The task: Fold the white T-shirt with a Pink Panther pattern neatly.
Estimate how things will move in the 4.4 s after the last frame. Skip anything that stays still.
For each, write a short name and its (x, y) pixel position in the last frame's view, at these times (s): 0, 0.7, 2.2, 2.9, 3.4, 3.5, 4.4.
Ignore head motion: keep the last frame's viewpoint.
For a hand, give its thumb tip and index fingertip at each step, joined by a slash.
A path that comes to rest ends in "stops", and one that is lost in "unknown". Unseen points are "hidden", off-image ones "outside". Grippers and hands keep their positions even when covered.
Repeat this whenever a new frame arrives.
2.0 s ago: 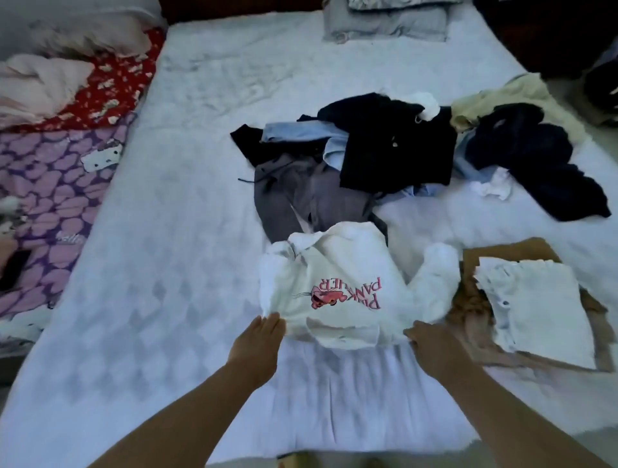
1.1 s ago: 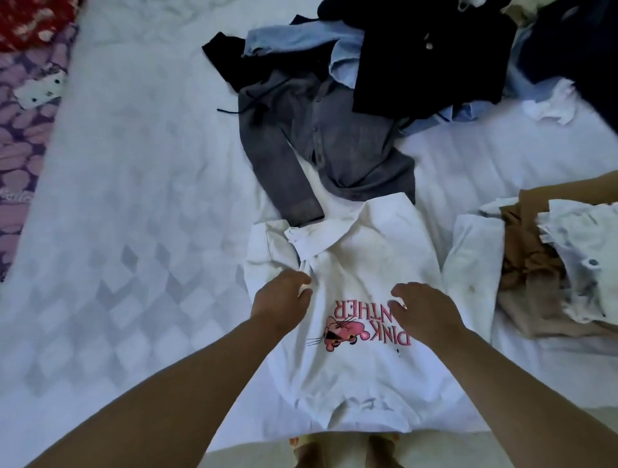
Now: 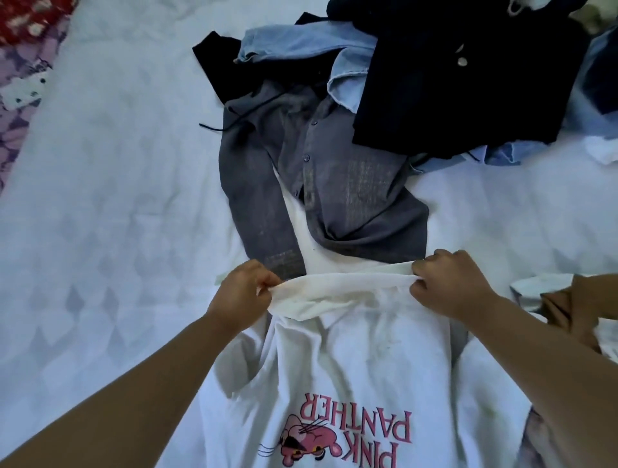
white Pink Panther shirt: (357, 391) (357, 388) (313, 428) (266, 447) (264, 436) (265, 433) (304, 419)
left hand: (270, 287)/(282, 285) (296, 252)/(281, 256) (147, 394)/(150, 374) (74, 404)/(75, 398) (75, 394)/(65, 395) (85, 393)/(65, 402) (53, 362)/(53, 371)
right hand: (419, 279)/(430, 283) (444, 296)/(458, 303) (172, 369)/(170, 393) (91, 402)/(84, 383) (123, 377)/(115, 399) (117, 381)/(115, 398) (211, 401)/(193, 367)

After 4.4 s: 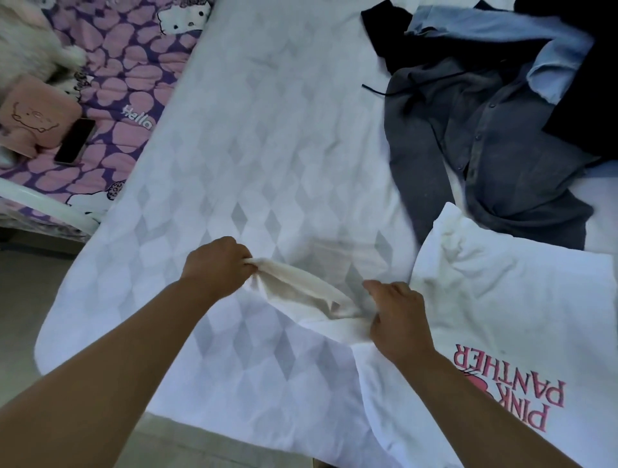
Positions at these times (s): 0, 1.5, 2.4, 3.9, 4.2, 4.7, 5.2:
white Pink Panther shirt: (510, 355) (508, 361) (513, 368) (503, 349) (494, 355) (611, 388) outside
left hand: (252, 258)/(247, 267) (237, 215)/(230, 222) (473, 424)/(477, 392) (536, 406)/(514, 365) (580, 375)/(573, 341) outside outside
right hand: (388, 327)/(367, 295) (349, 356)/(363, 337) (586, 445)/(573, 423) outside outside outside outside

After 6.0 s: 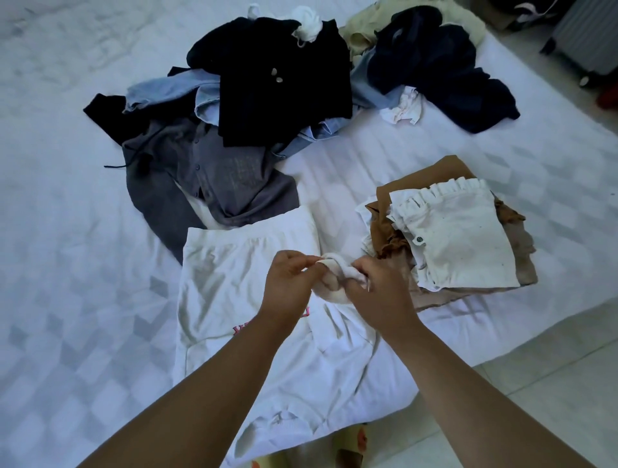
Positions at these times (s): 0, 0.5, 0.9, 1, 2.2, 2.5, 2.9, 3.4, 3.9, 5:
white Pink Panther shirt: (253, 314) (244, 315) (289, 327) (292, 322) (273, 324) (235, 303) (259, 329) (269, 326) (262, 348) (272, 322)
left hand: (325, 268)/(328, 269) (319, 263)/(318, 276) (315, 237)/(318, 240) (313, 227)/(323, 228) (346, 358)/(357, 343) (262, 376)/(272, 371) (211, 401)/(226, 394) (216, 461)/(231, 386) (204, 439)/(230, 413) (263, 340)/(255, 308)
right hand: (345, 275)/(352, 282) (344, 252)/(333, 261) (329, 251)/(348, 232) (318, 259)/(343, 214) (390, 239)/(405, 251) (209, 330)/(221, 327) (311, 388)/(307, 368) (365, 414)/(326, 368) (329, 408)/(328, 395) (294, 328)/(301, 307)

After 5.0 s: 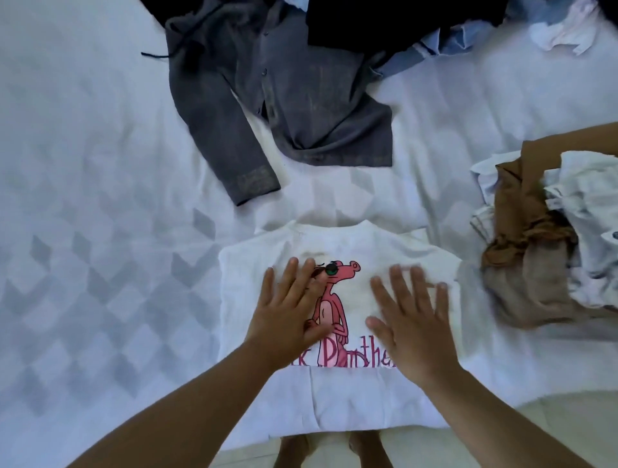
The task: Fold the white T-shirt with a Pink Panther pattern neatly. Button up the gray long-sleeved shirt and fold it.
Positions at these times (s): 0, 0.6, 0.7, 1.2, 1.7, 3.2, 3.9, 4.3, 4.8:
white Pink Panther shirt: (343, 294) (343, 294) (343, 294) (281, 289) (284, 280) (129, 292) (31, 296) stops
left hand: (332, 318)/(320, 273) (342, 342)/(336, 262) (330, 323)/(320, 261) (199, 324)/(206, 302) (276, 303)/(290, 283) (100, 317)/(80, 271) (19, 321)/(42, 309) (145, 274)/(153, 257) (201, 255)/(203, 240)
right hand: (372, 310)/(378, 283) (416, 313)/(418, 263) (408, 306)/(408, 253) (211, 323)/(215, 269) (291, 299)/(319, 277) (143, 317)/(141, 282) (78, 311)/(86, 278) (222, 228)/(223, 215) (230, 241)/(244, 248)

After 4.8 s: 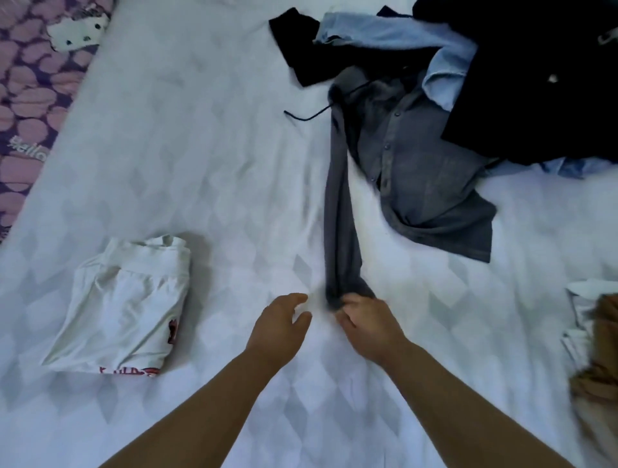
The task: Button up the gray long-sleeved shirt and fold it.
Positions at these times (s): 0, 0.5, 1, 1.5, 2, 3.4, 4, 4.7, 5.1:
gray long-sleeved button shirt: (396, 159) (413, 170) (405, 170) (424, 184) (434, 250) (390, 276) (387, 349) (399, 354) (420, 362)
left hand: (307, 308)/(306, 291) (340, 312)/(330, 286) (345, 294)/(336, 273) (364, 335)/(357, 311) (388, 427)/(382, 394) (373, 217)/(370, 217) (363, 308)/(348, 310) (364, 288)/(347, 289) (376, 294)/(356, 307)
right hand: (338, 302)/(338, 306) (386, 334)/(386, 343) (418, 248)/(417, 252) (450, 282)/(449, 278) (450, 464)/(460, 463) (448, 218)/(451, 215) (435, 300)/(441, 323) (482, 268)/(493, 292) outside

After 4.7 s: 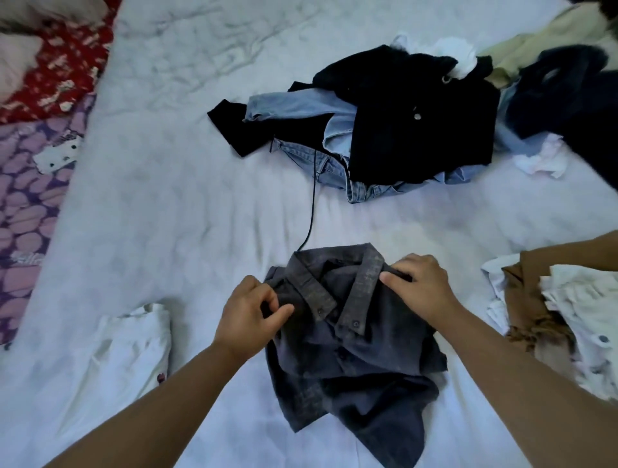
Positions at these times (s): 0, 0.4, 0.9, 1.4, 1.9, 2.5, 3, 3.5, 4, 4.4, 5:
gray long-sleeved button shirt: (346, 357) (349, 352) (306, 435) hidden hidden outside (327, 360) (330, 344) (327, 318) (330, 323) (330, 323)
left hand: (292, 308)/(273, 312) (244, 309)/(237, 320) outside unknown
right hand: (380, 272)/(391, 288) (424, 292)/(422, 279) unknown

